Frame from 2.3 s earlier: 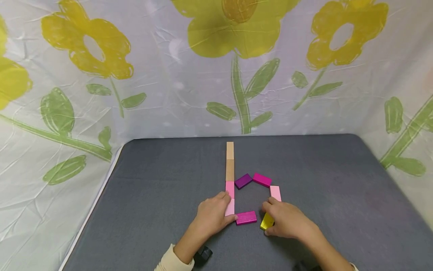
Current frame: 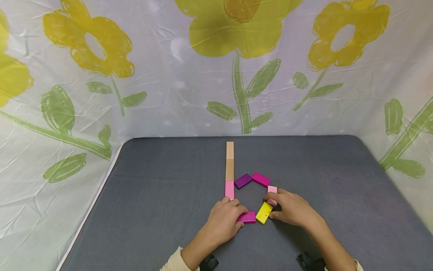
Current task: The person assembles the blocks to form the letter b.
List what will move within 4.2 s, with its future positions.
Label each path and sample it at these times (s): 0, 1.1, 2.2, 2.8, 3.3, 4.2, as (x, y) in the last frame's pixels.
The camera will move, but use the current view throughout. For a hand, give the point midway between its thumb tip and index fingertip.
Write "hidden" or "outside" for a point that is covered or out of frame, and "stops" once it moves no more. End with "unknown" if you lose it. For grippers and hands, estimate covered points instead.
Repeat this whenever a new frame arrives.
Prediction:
left hand: (242, 217) (240, 217) (233, 218) (233, 218) (233, 218) (231, 208)
right hand: (262, 210) (261, 214) (261, 213) (262, 213) (261, 214) (267, 199)

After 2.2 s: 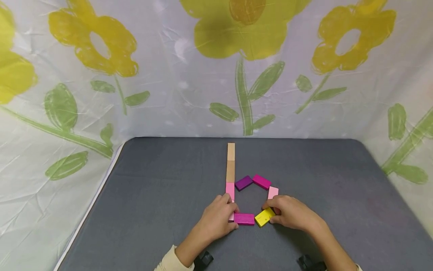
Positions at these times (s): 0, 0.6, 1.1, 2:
left hand: (234, 219) (234, 220) (234, 220) (231, 210)
right hand: (262, 216) (262, 215) (262, 216) (268, 202)

